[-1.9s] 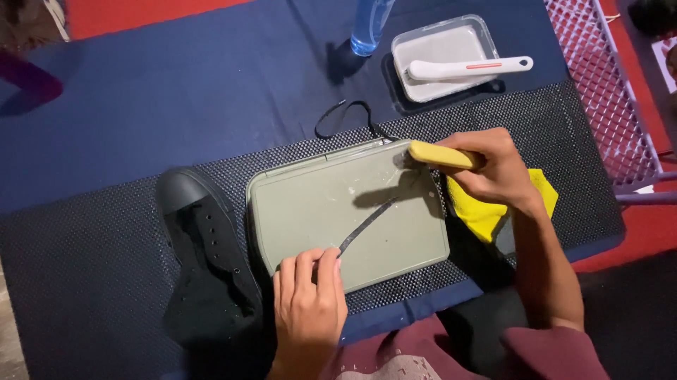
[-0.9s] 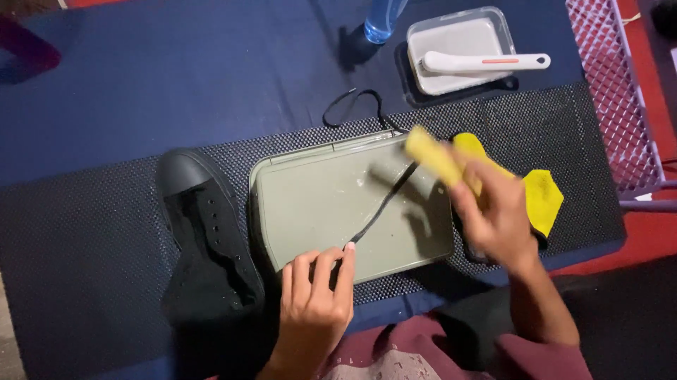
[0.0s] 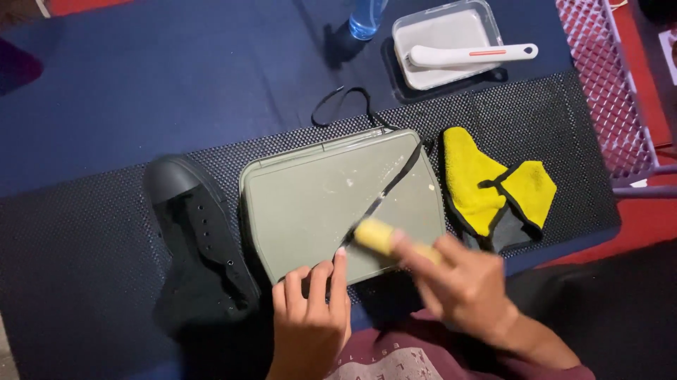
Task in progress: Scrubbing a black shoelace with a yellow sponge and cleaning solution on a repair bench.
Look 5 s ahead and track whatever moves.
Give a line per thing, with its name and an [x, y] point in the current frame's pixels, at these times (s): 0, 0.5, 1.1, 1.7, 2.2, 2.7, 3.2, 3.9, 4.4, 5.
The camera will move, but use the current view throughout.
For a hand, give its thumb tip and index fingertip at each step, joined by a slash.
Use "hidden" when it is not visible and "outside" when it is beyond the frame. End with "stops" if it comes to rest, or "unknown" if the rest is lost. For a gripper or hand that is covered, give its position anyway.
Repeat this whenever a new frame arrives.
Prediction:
yellow scrubbing brush: [391, 242] [393, 231] [370, 267] [416, 202] [417, 193] [404, 192] [374, 243] [395, 219] [381, 249] [374, 252]
black shoelace: [390, 186] [386, 188] [384, 188] [381, 199] [382, 196] [368, 199] [379, 188] [385, 185] stops
left hand: [336, 275]/[341, 255] [335, 292]/[328, 266] [335, 289]/[329, 267] [327, 299]/[323, 272] [328, 318]/[311, 281] [396, 281]/[339, 241] [382, 284]/[339, 251] [372, 280]/[341, 249] [360, 284]/[338, 253] [363, 283]/[340, 258]
right hand: [419, 261]/[397, 242] [420, 253]/[401, 233] [389, 279]/[369, 263] [446, 227]/[429, 204] [439, 215]/[431, 195] [425, 214]/[416, 191] [395, 259]/[378, 243] [409, 235]/[404, 211] [388, 267]/[385, 236] [397, 264]/[368, 249]

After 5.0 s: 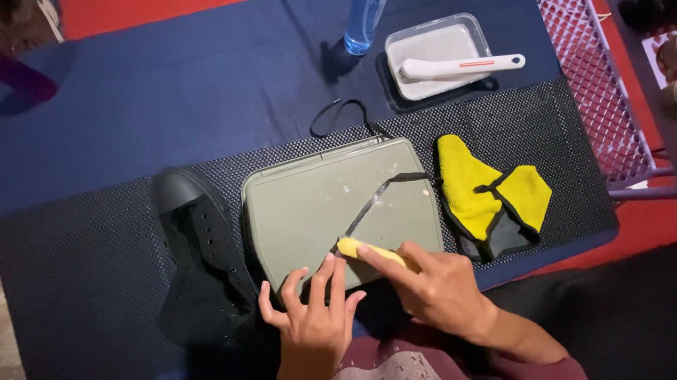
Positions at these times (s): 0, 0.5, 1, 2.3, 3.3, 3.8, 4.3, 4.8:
yellow scrubbing brush: [369, 253] [381, 238] [390, 225] [437, 83] [403, 166] [398, 156] [371, 251] [379, 237]
black shoelace: [380, 191] [381, 190] [382, 186] [387, 180] [373, 195] stops
left hand: [360, 284]/[337, 260] [357, 283]/[338, 255] [356, 281]/[340, 253] [340, 261]/[345, 250] [319, 255]/[333, 263] [320, 251]/[330, 249] [328, 261]/[333, 262] [330, 272]/[332, 260]
right hand: [392, 265]/[364, 250] [404, 254]/[373, 236] [415, 241]/[385, 223] [442, 94]/[435, 73] [422, 167]/[407, 164] [411, 158]/[396, 149] [394, 265]/[368, 248] [411, 256]/[378, 238]

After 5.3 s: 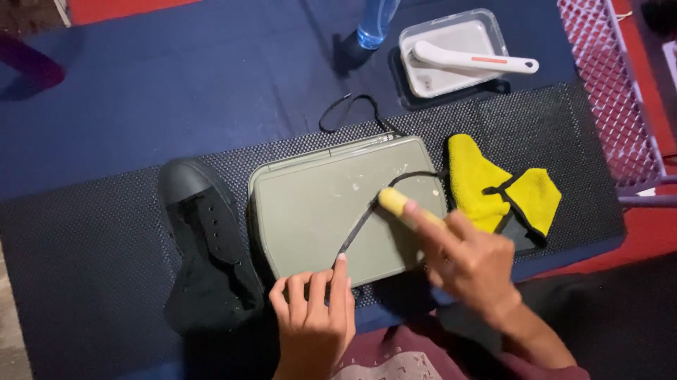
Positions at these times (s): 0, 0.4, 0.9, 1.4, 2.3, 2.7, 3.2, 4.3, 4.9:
yellow scrubbing brush: [407, 209] [387, 239] [394, 231] [402, 225] [397, 225] [416, 203] [419, 197] [414, 216] [392, 238]
black shoelace: [376, 202] [386, 193] [394, 190] [397, 193] [388, 199] [376, 208] [385, 205] stops
left hand: [343, 276]/[342, 261] [345, 277]/[344, 262] [348, 276]/[348, 261] [349, 276]/[348, 272] [344, 271]/[343, 277] [337, 270]/[349, 257] [355, 275]/[352, 250] [349, 285]/[339, 263] [341, 292]/[334, 269]
right hand: [432, 230]/[411, 206] [412, 258]/[385, 237] [423, 250]/[392, 229] [433, 254]/[406, 224] [431, 251]/[403, 224] [437, 225]/[425, 201] [437, 216]/[427, 193] [446, 246]/[422, 214] [423, 253]/[389, 234]

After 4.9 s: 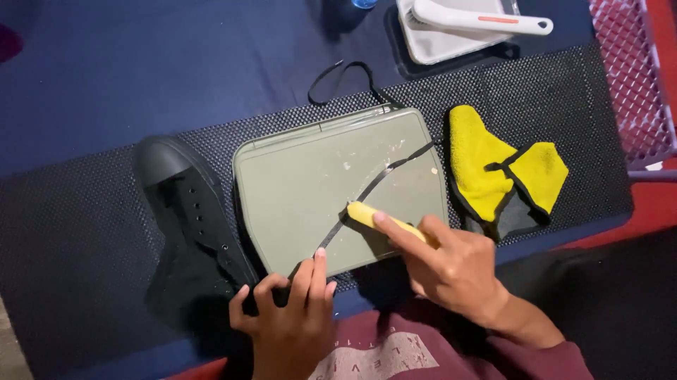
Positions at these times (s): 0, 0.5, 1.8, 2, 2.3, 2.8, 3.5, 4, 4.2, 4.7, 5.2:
yellow scrubbing brush: [384, 222] [392, 213] [408, 191] [414, 177] [412, 183] [408, 180] [434, 136] [460, 129] [436, 125] [409, 145] [375, 233]
black shoelace: [372, 185] [372, 184] [368, 187] [372, 181] [370, 181] [370, 180] [372, 176] [390, 190] [389, 188] [368, 180] [370, 180]
left hand: [327, 281]/[320, 256] [325, 279]/[320, 257] [319, 282]/[318, 258] [320, 281]/[317, 259] [318, 282]/[317, 259] [320, 280]/[319, 256] [328, 236]/[325, 225] [313, 243]/[326, 236] [313, 249]/[329, 246] [314, 258]/[327, 243] [315, 269]/[324, 245]
right hand: [418, 236]/[380, 218] [418, 237]/[389, 213] [442, 230]/[418, 190] [430, 208]/[415, 180] [444, 224]/[422, 180] [425, 200]/[415, 175] [434, 150]/[424, 134] [455, 154]/[451, 145] [448, 144]/[436, 144] [405, 174]/[417, 118] [404, 244]/[370, 234]

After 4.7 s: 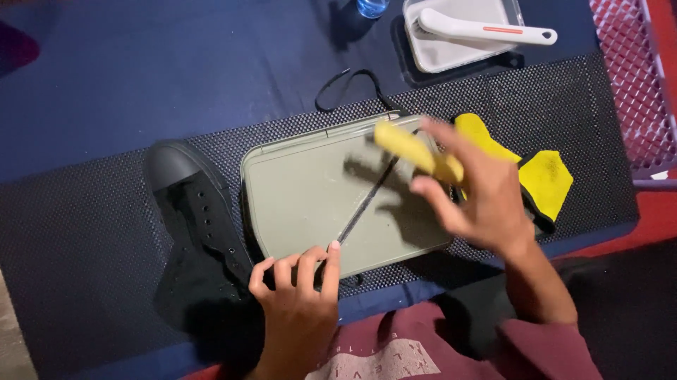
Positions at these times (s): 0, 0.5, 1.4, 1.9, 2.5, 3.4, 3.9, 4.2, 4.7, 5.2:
yellow scrubbing brush: [418, 153] [383, 239] [422, 178] [425, 173] [408, 203] [393, 218] [403, 206] [393, 226] [424, 170] [434, 164]
black shoelace: [377, 187] [379, 186] [380, 182] [383, 179] [381, 177] [380, 178] [384, 173] [382, 178] [379, 183] [377, 186]
left hand: [323, 263]/[335, 248] [323, 274]/[332, 250] [319, 281]/[330, 255] [342, 284]/[330, 261] [337, 281]/[328, 260] [334, 279]/[326, 263] [333, 279]/[327, 264] [332, 281]/[327, 264] [335, 279]/[328, 261] [335, 281]/[327, 272]
right hand: [414, 181]/[427, 126] [412, 251]/[378, 240] [437, 196]/[430, 175] [443, 192]/[433, 171] [428, 224]/[410, 205] [419, 237]/[389, 218] [421, 228]/[401, 206] [415, 239]/[388, 222] [441, 189]/[429, 167] [447, 176]/[434, 150]

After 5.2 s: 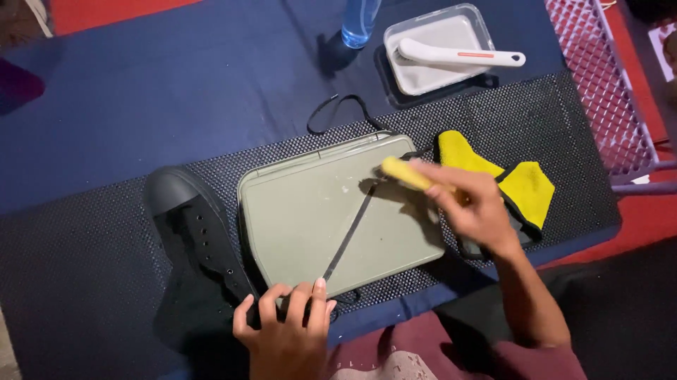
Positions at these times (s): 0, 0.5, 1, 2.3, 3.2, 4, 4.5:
yellow scrubbing brush: [417, 178] [430, 143] [381, 167] [375, 255] [385, 239] [401, 187] [378, 235]
black shoelace: [366, 202] [371, 188] [364, 204] [366, 194] [363, 195] [361, 198] [364, 193]
left hand: [331, 295]/[323, 287] [392, 281]/[350, 234] [354, 296]/[335, 268] [349, 292]/[330, 262] [346, 297]/[329, 263] stops
right hand: [430, 189]/[416, 166] [419, 160]/[421, 156] [409, 176]/[391, 165] [401, 262]/[375, 249] [403, 256]/[388, 239] [414, 200]/[408, 180] [398, 245]/[376, 232]

